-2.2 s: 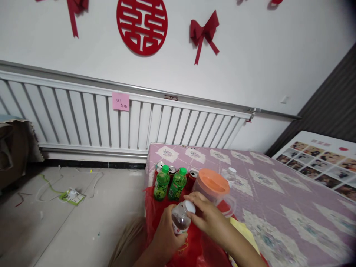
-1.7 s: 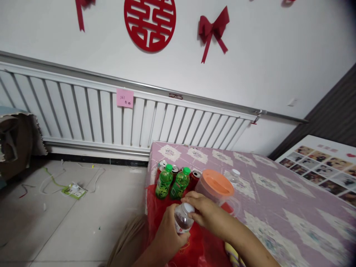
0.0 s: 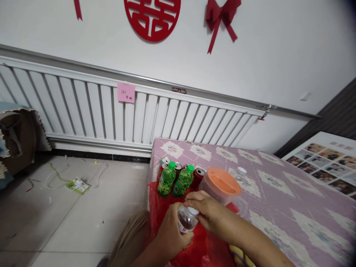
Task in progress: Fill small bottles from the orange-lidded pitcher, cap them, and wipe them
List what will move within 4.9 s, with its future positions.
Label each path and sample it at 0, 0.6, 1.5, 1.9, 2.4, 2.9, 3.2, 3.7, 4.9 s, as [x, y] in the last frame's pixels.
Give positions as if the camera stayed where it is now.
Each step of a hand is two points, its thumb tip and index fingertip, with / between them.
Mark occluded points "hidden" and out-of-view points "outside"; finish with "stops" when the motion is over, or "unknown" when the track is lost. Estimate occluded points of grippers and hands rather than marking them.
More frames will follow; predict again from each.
yellow cloth: [240, 256] [240, 256] [240, 256] [240, 256] [240, 256] [240, 256] [240, 256] [277, 266] [228, 242]
left hand: [189, 233]/[184, 206] [188, 234]/[183, 206] [186, 233]/[182, 206] [188, 234]/[183, 207] [188, 233]/[185, 208] [189, 231]/[184, 211] [188, 232]/[184, 214] [186, 231]/[179, 207] [193, 232]/[184, 207]
right hand: [196, 212]/[183, 214] [192, 215]/[190, 212] [191, 214]/[189, 207] [190, 214]/[191, 194] [187, 213]/[191, 201] [188, 212]/[188, 201] [188, 212]/[188, 200] [245, 243]/[240, 234] [218, 243]/[223, 218]

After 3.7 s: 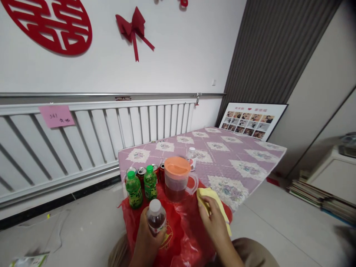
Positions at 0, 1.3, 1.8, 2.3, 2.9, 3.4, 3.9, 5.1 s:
yellow cloth: [216, 208] [178, 215] [173, 230] [165, 222] [169, 224] [164, 215] [166, 219] [165, 220]
left hand: [161, 226]/[150, 207] [164, 222]/[153, 205] [162, 227]/[150, 205] [162, 220]/[151, 205] [163, 228]/[157, 200] [161, 216]/[154, 202] [161, 225]/[151, 204] unknown
right hand: [201, 203]/[198, 198] [179, 219]/[180, 195] [169, 211]/[163, 195] [167, 213]/[166, 193] [170, 217]/[169, 199] [165, 219]/[169, 194] [169, 222]/[169, 201] [168, 214]/[168, 196]

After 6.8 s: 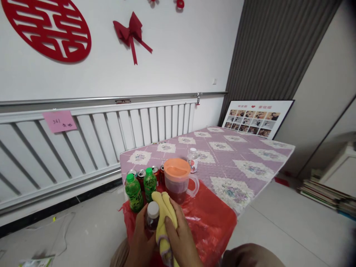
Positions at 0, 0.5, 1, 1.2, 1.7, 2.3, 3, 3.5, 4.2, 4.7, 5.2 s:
yellow cloth: [165, 222] [166, 231] [161, 218] [168, 227] [164, 224] [168, 236] [169, 230] [165, 223] [155, 208] [169, 220] [168, 201]
right hand: [168, 217]/[168, 198] [167, 225]/[166, 206] [166, 217]/[167, 195] [169, 218]/[166, 200] [168, 218]/[167, 199] [167, 222]/[166, 203] [168, 214]/[169, 199] [162, 217]/[165, 195] [154, 220]/[163, 189] [162, 216]/[166, 191] [165, 204]/[167, 178]

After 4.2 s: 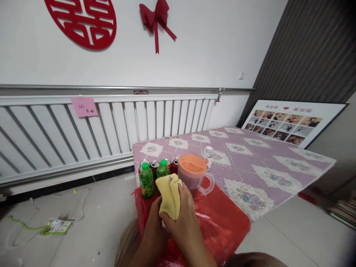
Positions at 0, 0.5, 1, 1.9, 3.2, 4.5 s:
yellow cloth: [170, 199] [182, 213] [185, 194] [186, 218] [172, 227] [201, 218]
right hand: [168, 210]/[179, 183] [177, 208]/[181, 185] [181, 197]/[185, 172] [181, 208]/[176, 197] [186, 242]/[171, 224] [205, 218]/[201, 202]

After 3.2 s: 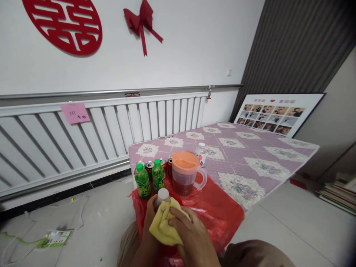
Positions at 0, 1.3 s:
yellow cloth: [168, 222] [197, 212]
right hand: [181, 236]/[166, 221] [200, 211]/[196, 197]

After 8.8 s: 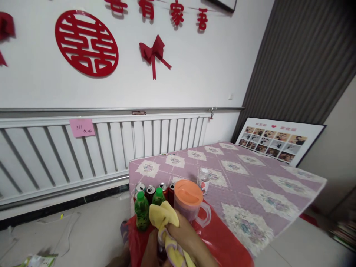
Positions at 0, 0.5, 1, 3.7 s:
small clear bottle with white cap: hidden [164, 248] [163, 247] [157, 243]
yellow cloth: [169, 230] [172, 234] [174, 237] [169, 252]

